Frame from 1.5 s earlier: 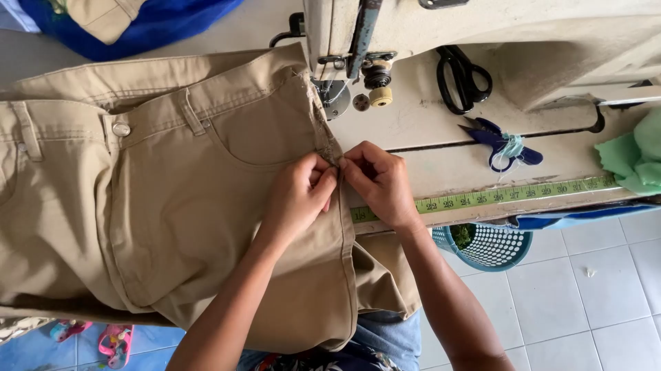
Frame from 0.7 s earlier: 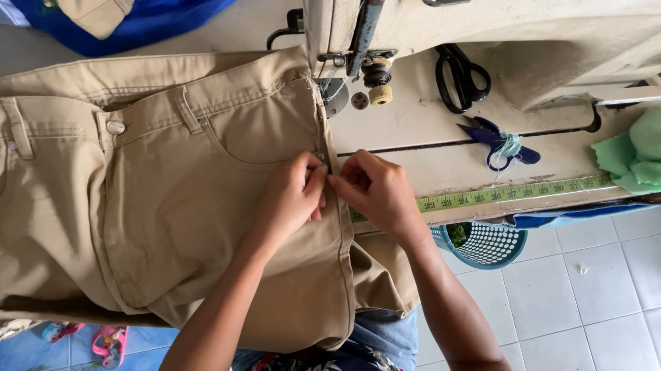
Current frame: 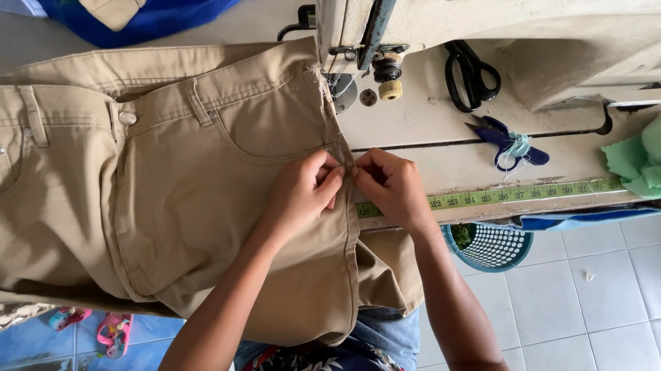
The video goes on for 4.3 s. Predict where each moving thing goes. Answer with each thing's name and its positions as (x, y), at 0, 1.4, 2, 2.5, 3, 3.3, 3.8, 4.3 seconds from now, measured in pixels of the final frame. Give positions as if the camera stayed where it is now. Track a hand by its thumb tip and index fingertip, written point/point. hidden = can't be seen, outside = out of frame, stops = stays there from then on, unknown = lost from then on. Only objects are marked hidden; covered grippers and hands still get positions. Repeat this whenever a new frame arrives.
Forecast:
left hand: (342, 172)/(340, 175) (352, 192)/(349, 194) (343, 190)/(341, 193) (352, 191)/(348, 195) (354, 191)/(350, 196) (352, 200)/(350, 201) (356, 202)/(354, 201) (353, 209)/(354, 209)
right hand: (357, 171)/(357, 176) (359, 172)/(363, 178) (366, 183)/(371, 197) (362, 183)/(367, 195) (363, 182)/(368, 193) stops

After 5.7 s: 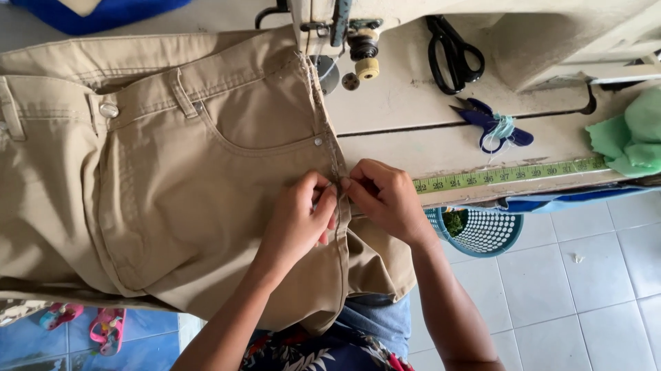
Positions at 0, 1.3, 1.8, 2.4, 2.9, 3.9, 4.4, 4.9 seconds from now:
razor blade: hidden (335, 194) (335, 194) (337, 194) (337, 196) (322, 180) (335, 193) (333, 186)
left hand: (334, 192)/(335, 197) (338, 202)/(335, 204) (338, 199)/(333, 202) (340, 199)/(335, 204) (339, 204)/(335, 208) (318, 177)/(322, 182) (332, 195)/(331, 202) (333, 185)/(334, 192)
right hand: (348, 184)/(356, 191) (348, 178)/(359, 187) (349, 176)/(358, 187) (348, 176)/(360, 187) (350, 173)/(360, 186) (335, 192)/(349, 190) (348, 190)/(351, 192) (350, 190)/(353, 195)

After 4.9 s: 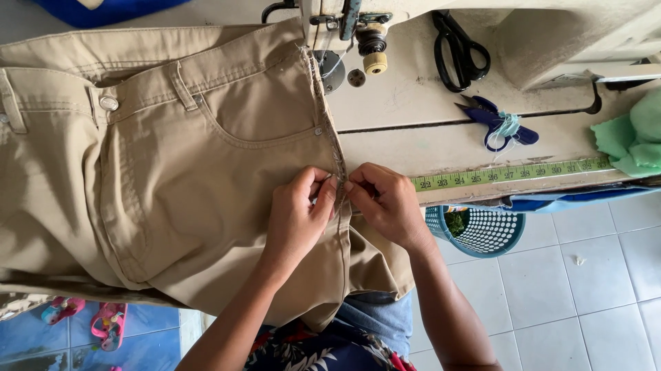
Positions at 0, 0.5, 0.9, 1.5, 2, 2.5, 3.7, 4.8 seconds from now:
razor blade: (333, 181) (337, 185) (335, 184) (337, 189) (339, 194) hidden hidden (319, 180)
left hand: (332, 181)/(333, 188) (338, 186)/(335, 191) (334, 186)/(335, 193) (337, 197)/(332, 201) (339, 200)/(336, 202) (327, 188)/(328, 192) (341, 201)/(334, 204) (317, 179)/(321, 185)
right hand: (349, 186)/(353, 191) (351, 184)/(354, 191) (353, 183)/(357, 193) (353, 183)/(358, 192) (352, 185)/(357, 194) (345, 188)/(356, 190) (353, 195)/(359, 199) (328, 207)/(349, 203)

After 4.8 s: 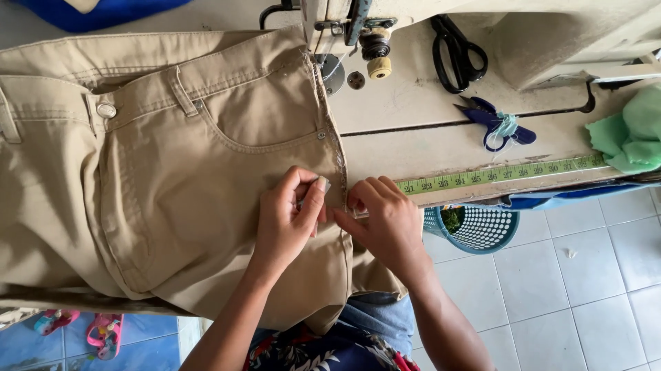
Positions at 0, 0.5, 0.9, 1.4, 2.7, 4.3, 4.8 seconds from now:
khaki trousers: (190, 180) (188, 180) (188, 181) (190, 181) (188, 180) (216, 243) outside
razor blade: (323, 185) (326, 185) (339, 196) hidden hidden (405, 162) (405, 162)
left hand: (322, 184)/(325, 190) (321, 185)/(325, 190) (333, 200)/(333, 200) (344, 202)/(338, 205) (336, 200)/(335, 203) (114, 203)/(52, 143) unknown
right hand: (332, 211)/(353, 207) (333, 206)/(354, 204) (350, 198)/(360, 204) (352, 199)/(360, 207) (364, 192)/(364, 199) (380, 281)/(377, 262) outside

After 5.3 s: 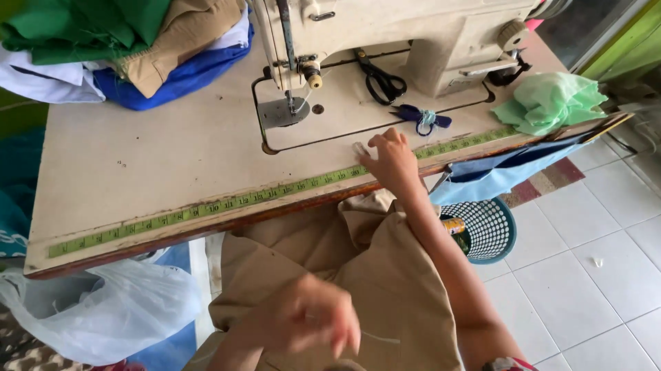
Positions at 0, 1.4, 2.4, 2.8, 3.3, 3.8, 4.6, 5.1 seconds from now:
khaki trousers: (336, 283) (323, 185) (406, 170) (322, 164) (328, 166) (336, 173) (342, 166) (340, 161)
razor blade: (359, 150) hidden hidden (343, 91) (336, 119) (353, 170) (358, 175) (331, 175)
right hand: (359, 160)/(370, 147) (418, 173)/(408, 185) (611, 48)/(601, 70) (340, 77)/(340, 84) (328, 108)/(330, 112) (343, 154)/(343, 154) (349, 155)/(343, 161) (324, 153)/(324, 162)

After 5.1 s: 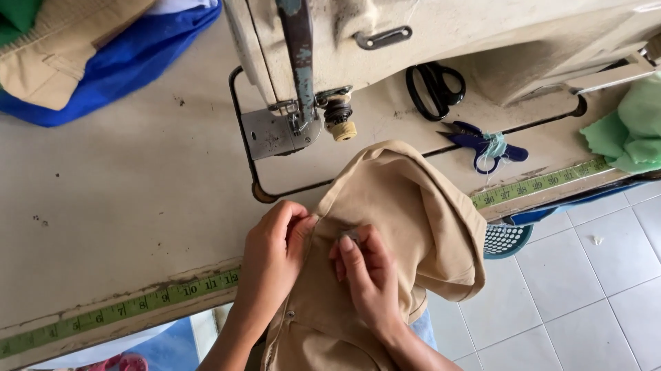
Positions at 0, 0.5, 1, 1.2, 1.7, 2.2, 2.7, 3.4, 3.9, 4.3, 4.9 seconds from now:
razor blade: (348, 237) (338, 240) (335, 237) (334, 236) (327, 241) (328, 241) (327, 243) (324, 246) (322, 246) (352, 233) (351, 236)
left hand: (314, 221)/(305, 225) (319, 233)/(322, 250) (317, 233)/(321, 248) (317, 234)/(320, 247) (317, 233)/(312, 252) (317, 234)/(313, 254) (317, 233)/(314, 254) (316, 235)/(313, 255) (316, 235)/(313, 255) (293, 235)/(297, 228) (314, 229)/(307, 236)
right hand: (347, 243)/(346, 254) (333, 244)/(342, 261) (330, 243)/(337, 261) (329, 243)/(336, 260) (321, 245)/(331, 264) (321, 247)/(328, 267) (318, 249)/(326, 266) (316, 252)/(327, 270) (314, 253)/(322, 271) (350, 236)/(357, 258) (351, 238)/(353, 259)

